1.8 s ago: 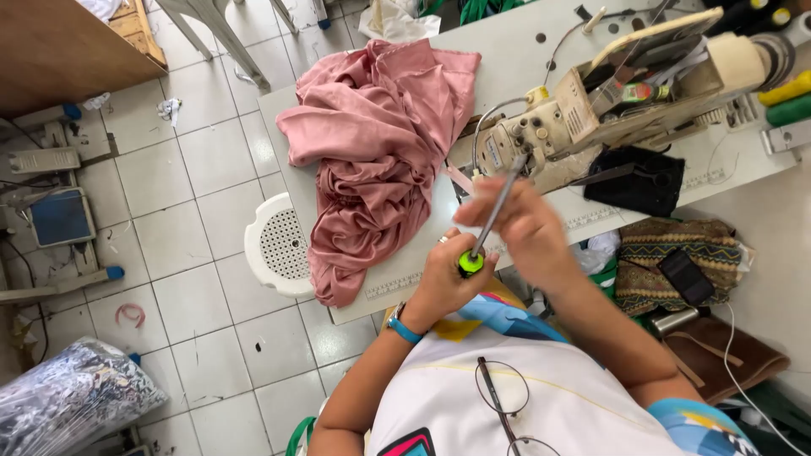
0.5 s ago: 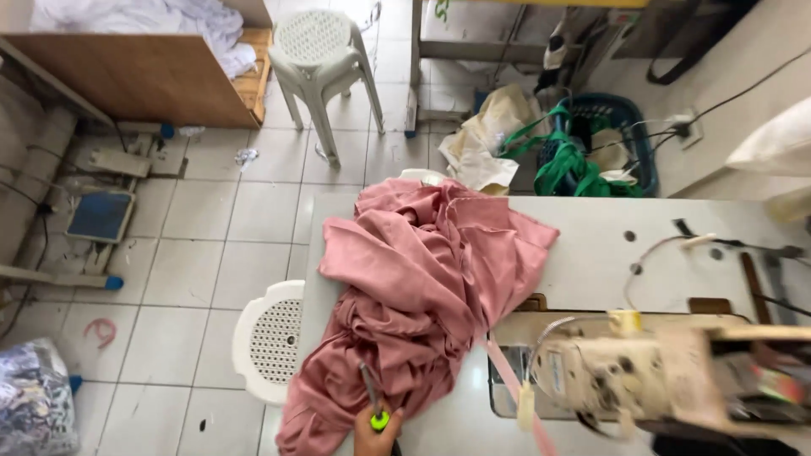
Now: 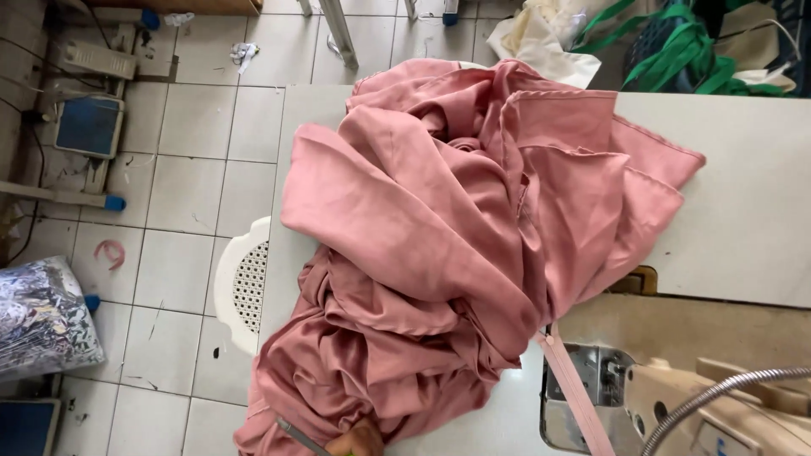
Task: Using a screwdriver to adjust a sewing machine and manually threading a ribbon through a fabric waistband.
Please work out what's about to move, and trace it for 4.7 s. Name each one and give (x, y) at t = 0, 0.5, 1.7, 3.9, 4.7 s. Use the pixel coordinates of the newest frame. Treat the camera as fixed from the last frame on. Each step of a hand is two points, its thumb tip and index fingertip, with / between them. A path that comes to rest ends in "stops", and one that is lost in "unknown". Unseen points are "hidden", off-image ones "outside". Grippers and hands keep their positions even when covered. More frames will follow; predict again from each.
green and black screwdriver: (351, 442) outside outside (515, 380) outside
pink satin garment: (437, 247) (437, 247) (437, 247) (437, 247) (396, 347)

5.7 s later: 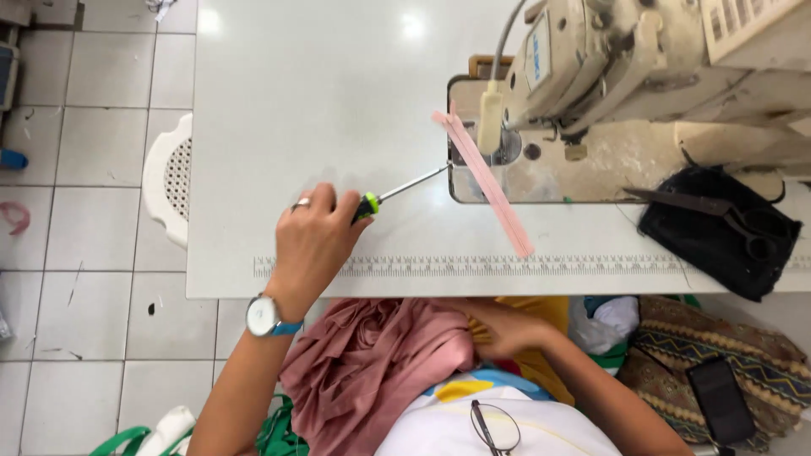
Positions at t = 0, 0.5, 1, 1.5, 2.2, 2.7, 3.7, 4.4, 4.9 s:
green and black screwdriver: (375, 201) (421, 141) (426, 140) (423, 140) (423, 138) (423, 131) (407, 130) (426, 128) (399, 134)
pink satin garment: (378, 365) (357, 360) stops
left hand: (363, 219)/(348, 207) (406, 156)/(395, 139) (422, 153)/(404, 134) (415, 141)/(411, 118) (412, 142)/(411, 121) (420, 127)/(401, 135) (408, 127)/(374, 146) (399, 127)/(407, 135) (390, 147)/(393, 103)
right hand: (465, 352)/(429, 302) (442, 267)/(429, 265) (427, 251)/(422, 250) (424, 256)/(420, 252) (423, 255)/(420, 250) (421, 256)/(418, 251) (410, 251)/(414, 248) (415, 180)/(411, 160) (405, 133)/(397, 124)

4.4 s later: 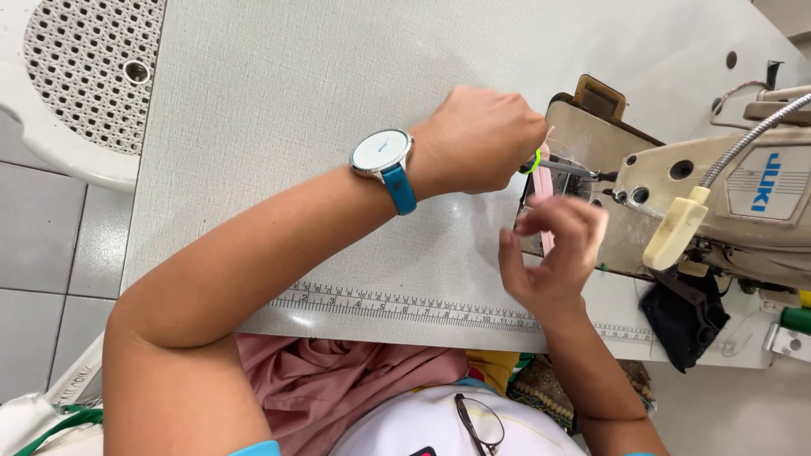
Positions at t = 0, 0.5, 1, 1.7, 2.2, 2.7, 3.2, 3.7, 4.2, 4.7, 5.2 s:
green and black screwdriver: (537, 160) (521, 167) (526, 144) (524, 204) (585, 358) (605, 353) (651, 366) (648, 363) (667, 367) (659, 353) (656, 351)
pink zipper: (544, 190) (544, 190) (544, 190) (544, 190) (544, 190) (537, 250) (526, 241) stops
metal presser foot: (585, 181) hidden hidden hidden hidden hidden (653, 321) (674, 267) (688, 229) stops
metal presser foot: hidden hidden hidden hidden hidden hidden hidden hidden hidden (533, 271) (554, 274)
left hand: (500, 141)/(506, 155) (507, 181)/(536, 126) (482, 138)/(515, 114) (587, 37)/(549, 72) (580, 178)/(593, 178) (582, 168)/(576, 170) (641, 321)/(636, 326) (649, 221)/(675, 226) (637, 238)/(644, 243) (548, 267)/(567, 258) (565, 283)/(565, 270)
right hand: (512, 227)/(531, 210) (521, 163)/(520, 151) (515, 157)/(538, 124) (535, 205)/(531, 177) (590, 357)/(576, 346) (615, 353)/(609, 339) (627, 363)/(638, 361) (633, 356)/(641, 354) (657, 365)/(661, 363) (646, 353)/(657, 352) (643, 354)/(654, 350)

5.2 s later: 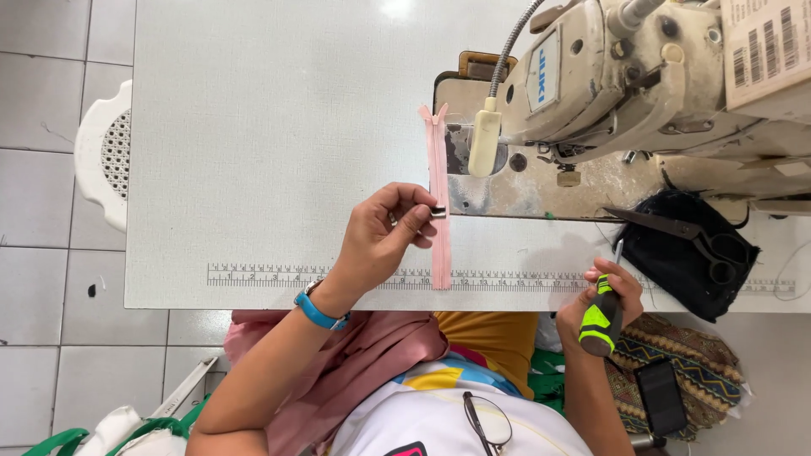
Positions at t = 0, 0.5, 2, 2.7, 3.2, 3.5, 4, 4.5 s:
green and black screwdriver: (608, 281) (601, 281) (583, 270) (582, 270) (582, 270) (512, 276) (364, 166) (381, 151)
metal presser foot: (435, 212) (399, 178) hidden (501, 131) (501, 127) (481, 138) stops
left hand: (426, 211)/(431, 202) (395, 187)/(410, 174) (465, 130)/(479, 125) (489, 131)/(483, 134) (490, 134)/(477, 123) (474, 74)/(481, 79) (337, 161)/(338, 153) (366, 156)/(353, 159)
right hand: (593, 286)/(610, 281) (586, 287)/(603, 281) (575, 271)/(590, 265) (573, 270)/(589, 264) (572, 272)/(590, 265) (511, 275)/(513, 260) (364, 174)/(354, 153) (373, 156)/(369, 127)

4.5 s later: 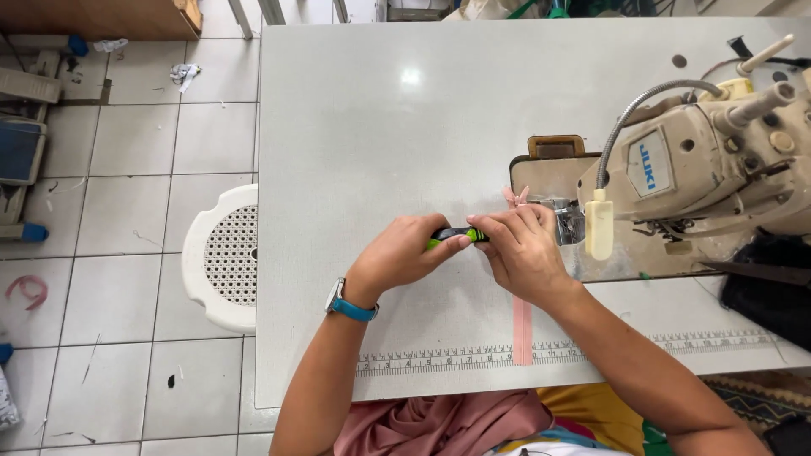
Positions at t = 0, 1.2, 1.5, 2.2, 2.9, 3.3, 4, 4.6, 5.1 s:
green and black screwdriver: (479, 234) (496, 220) (489, 219) (473, 216) (478, 220) (478, 220) (484, 215) stops
left hand: (467, 240)/(447, 242) (471, 230)/(457, 230) (465, 229)/(457, 225) (461, 207)/(447, 218) (456, 201)/(444, 215) (472, 218)/(445, 210) (459, 236)/(442, 213) (450, 227)/(438, 214) (455, 226)/(435, 204)
right hand: (474, 240)/(469, 216) (481, 225)/(469, 207) (478, 223)/(466, 207) (480, 222)/(467, 202) (482, 222)/(467, 204) (476, 223)/(464, 205) (484, 220)/(472, 201) (482, 219)/(474, 203) (479, 222)/(478, 199)

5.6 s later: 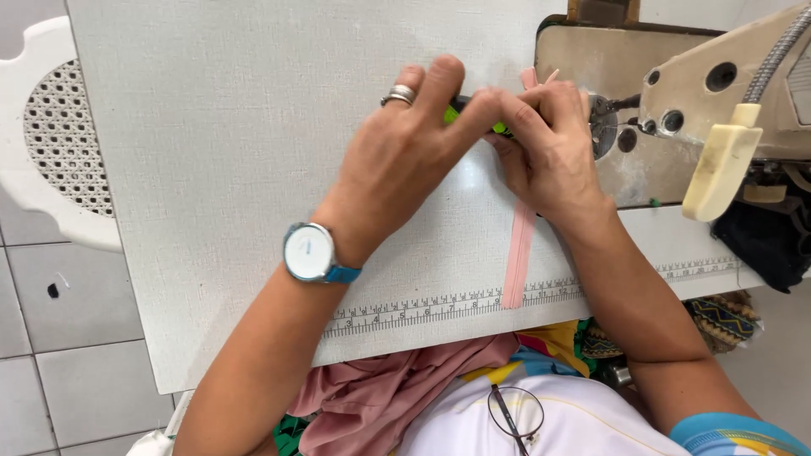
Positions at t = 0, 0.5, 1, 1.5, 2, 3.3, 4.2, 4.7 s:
green and black screwdriver: (504, 123) (508, 120) (499, 124) (476, 125) (521, 124) (507, 116) (510, 110) (510, 109)
left hand: (451, 99)/(478, 103) (444, 146)/(443, 112) (472, 156)/(440, 129) (468, 105)/(486, 107) (475, 159)/(452, 123) (463, 146)/(438, 118) (461, 147)/(443, 111) (460, 146)/(443, 110)
right hand: (490, 125)/(488, 90) (483, 127)/(483, 89) (480, 135)/(475, 87) (498, 121)/(491, 87) (498, 125)/(501, 93) (599, 118)/(595, 107) (601, 116)/(605, 106) (601, 117)/(605, 106)

